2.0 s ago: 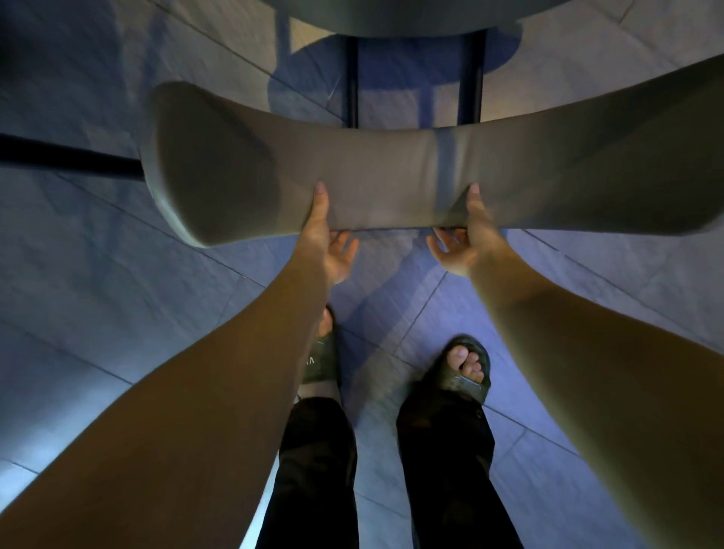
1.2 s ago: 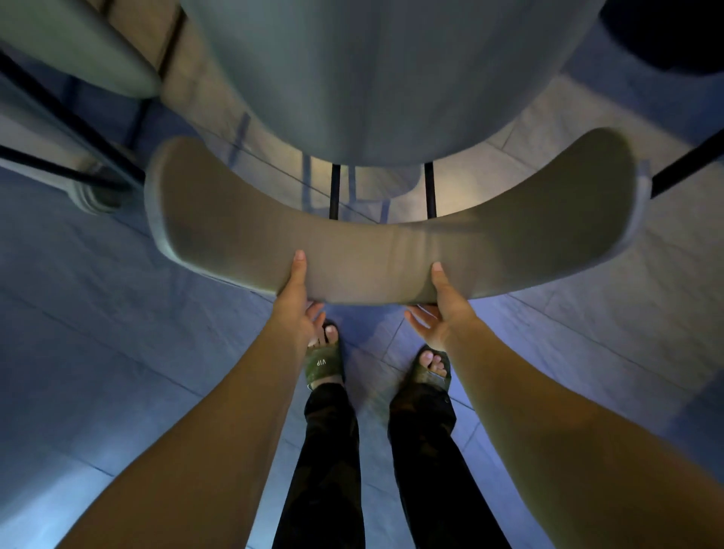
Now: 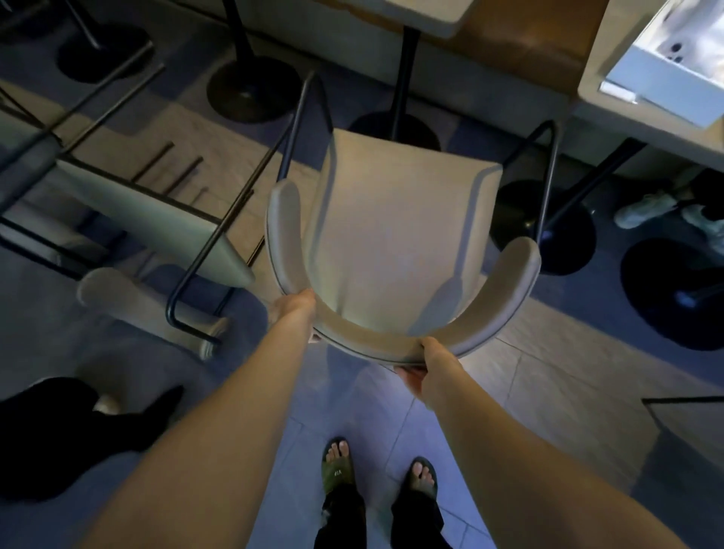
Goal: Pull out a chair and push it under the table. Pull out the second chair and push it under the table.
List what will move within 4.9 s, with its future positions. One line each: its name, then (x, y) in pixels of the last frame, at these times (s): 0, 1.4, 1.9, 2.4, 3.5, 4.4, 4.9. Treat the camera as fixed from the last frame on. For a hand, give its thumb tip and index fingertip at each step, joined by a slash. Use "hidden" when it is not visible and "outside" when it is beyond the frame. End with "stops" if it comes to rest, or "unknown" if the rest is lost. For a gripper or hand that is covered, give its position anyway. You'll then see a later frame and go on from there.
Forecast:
beige padded chair with black metal frame: (398, 243) (403, 198) (403, 197) (400, 199) (416, 214) stops
beige padded chair with black metal frame: (158, 226) (158, 226) (158, 226) (158, 226) (158, 226) (158, 226) (205, 325)
left hand: (314, 287)/(301, 298) (336, 197)/(324, 203) (335, 187)/(326, 191) (332, 179)/(321, 186) (100, 183)/(105, 196) (137, 295)/(141, 320) (149, 309)/(158, 324)
right hand: (412, 335)/(415, 347) (414, 223)/(414, 238) (414, 219)/(415, 235) (413, 220)/(408, 233) (142, 202)/(138, 214) (185, 324)/(179, 338) (195, 333)/(189, 340)

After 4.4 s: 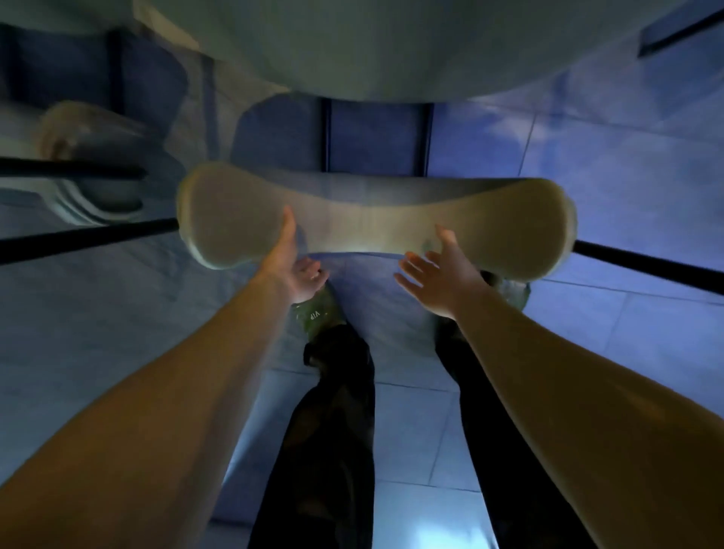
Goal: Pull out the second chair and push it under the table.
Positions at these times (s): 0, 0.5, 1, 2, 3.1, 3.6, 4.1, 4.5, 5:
beige padded chair with black metal frame: (385, 57) (374, 200) (384, 82) hidden hidden hidden hidden hidden hidden
left hand: (297, 201)/(316, 242) (312, 215)/(329, 232) (304, 207)/(322, 230) unknown
right hand: (430, 224)/(415, 250) (420, 225)/(407, 239) (431, 223)/(416, 242) outside/(594, 130) unknown

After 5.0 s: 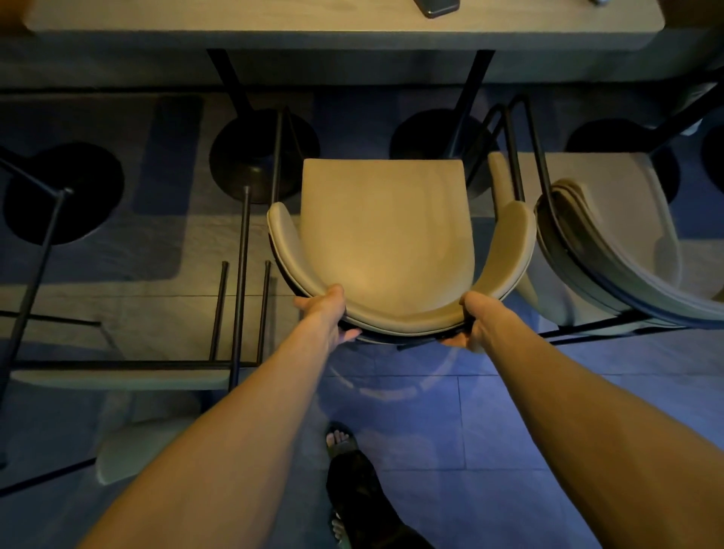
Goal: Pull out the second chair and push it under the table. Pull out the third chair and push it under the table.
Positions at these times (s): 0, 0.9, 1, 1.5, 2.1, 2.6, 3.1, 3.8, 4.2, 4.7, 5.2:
beige padded chair with black metal frame: (387, 240) (405, 240) stops
beige padded chair with black metal frame: (130, 379) (130, 379) (130, 379) (130, 379) (130, 379) (130, 379) (194, 415) (158, 417) (88, 406) (5, 331) (30, 268)
left hand: (340, 289)/(319, 297) (124, 402)/(150, 400) (91, 435)/(119, 433) (75, 519)/(99, 516) (153, 489)/(167, 497) (169, 449)/(176, 459) (173, 443)/(188, 445) (150, 451)/(163, 457) (104, 453)/(116, 459) (37, 401)/(52, 409) (13, 318)/(12, 325)
right hand: (458, 306)/(448, 305) (193, 365)/(199, 402) (173, 381)/(178, 419) (135, 447)/(136, 483) (211, 462)/(217, 489) (226, 449)/(234, 469) (232, 441)/(225, 456) (220, 448)/(221, 466) (193, 447)/(209, 461) (152, 402)/(173, 410) (125, 329)/(153, 334)

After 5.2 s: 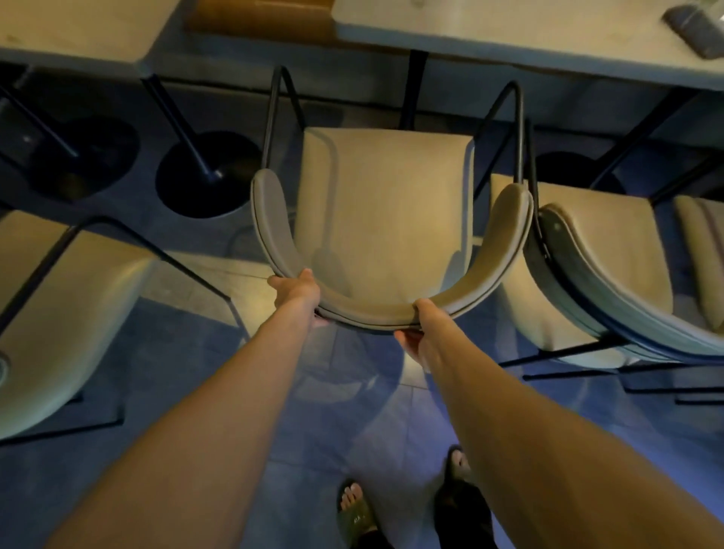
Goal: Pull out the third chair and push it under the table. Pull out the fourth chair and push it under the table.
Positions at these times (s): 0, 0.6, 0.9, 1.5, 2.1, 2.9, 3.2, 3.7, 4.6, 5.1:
beige padded chair with black metal frame: (385, 221) (385, 195) (385, 186) (390, 190) (387, 199) (381, 197) (380, 200) (379, 199) (360, 198) (360, 198)
left hand: (307, 268)/(290, 275) (317, 205)/(307, 208) (317, 194)/(307, 197) (319, 193)/(307, 201) (319, 193)/(303, 203) (304, 182)/(284, 193) (306, 183)/(287, 192) (308, 176)/(291, 190) (657, 250)/(616, 277) (684, 263)/(636, 280)
right hand: (407, 297)/(413, 309) (419, 231)/(411, 252) (418, 222)/(408, 243) (423, 216)/(418, 241) (448, 216)/(462, 236) (435, 210)/(444, 228) (438, 209)/(446, 229) (455, 192)/(454, 223) outside outside

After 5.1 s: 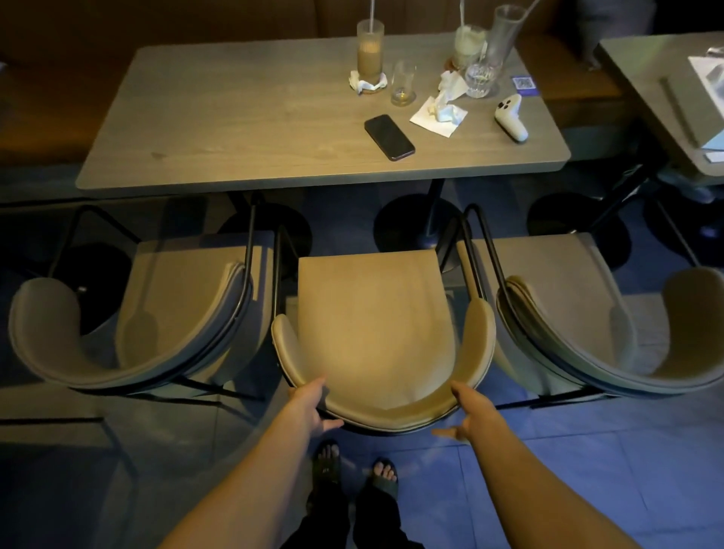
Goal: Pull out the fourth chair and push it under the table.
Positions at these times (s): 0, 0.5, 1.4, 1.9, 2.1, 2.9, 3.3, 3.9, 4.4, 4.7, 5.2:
beige padded chair with black metal frame: (560, 306) (560, 306) (560, 306) (560, 306) (560, 306) (560, 306) (560, 306) (629, 300) (598, 299) (587, 296) (562, 275)
beige padded chair with black metal frame: (377, 331) (374, 330) (355, 297) (354, 297) stops
left hand: (332, 372)/(322, 382) (323, 387)/(324, 383) (301, 321)/(299, 326) (294, 324)/(296, 335) (295, 319)/(295, 330) (424, 328)/(427, 345) (549, 331)/(539, 341) (596, 319)/(565, 332) (565, 323)/(540, 331) (548, 316)/(523, 320) (512, 295)/(490, 302)
right hand: (443, 381)/(459, 394) (440, 388)/(438, 386) (410, 336)/(411, 338) (402, 332)/(410, 329) (408, 324)/(418, 331) (553, 329)/(541, 335) (677, 357)/(662, 361) (701, 360)/(693, 365) (673, 379)/(675, 382) (643, 373)/(651, 380) (620, 339)/(623, 340)

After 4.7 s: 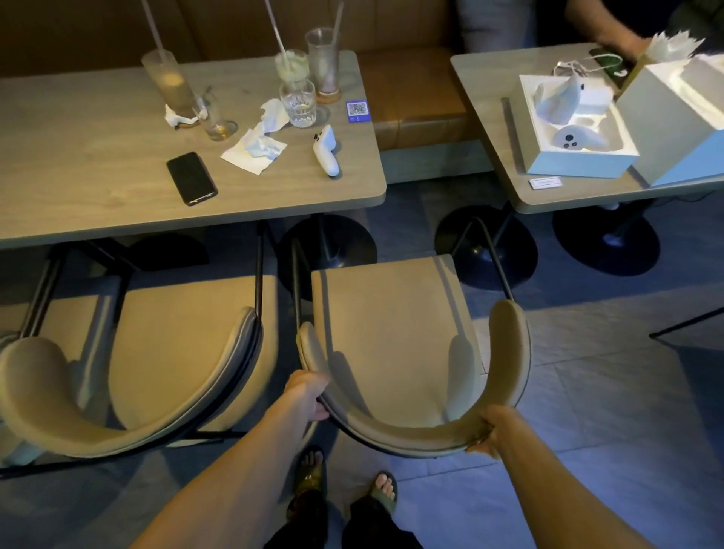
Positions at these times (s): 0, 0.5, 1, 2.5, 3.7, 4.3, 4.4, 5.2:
beige padded chair with black metal frame: (398, 345) (371, 326) (369, 324) (348, 328) (343, 331) (333, 336) (334, 336) (300, 349)
beige padded chair with black metal frame: (181, 357) (181, 357) (181, 357) (177, 352) (172, 358) (166, 360) (165, 362) (122, 372)
left hand: (329, 380)/(316, 381) (297, 356)/(286, 362) (287, 347)/(281, 354) (233, 378)/(225, 355) (242, 379)/(230, 361) (237, 376)/(225, 359) (237, 376)/(224, 359) (113, 420)/(126, 416)
right hand: (457, 428)/(475, 432) (428, 393)/(440, 390) (431, 379)/(455, 381) (288, 358)/(305, 354) (284, 361)/(301, 359) (282, 363)/(302, 359) (282, 363)/(303, 360) (202, 392)/(232, 375)

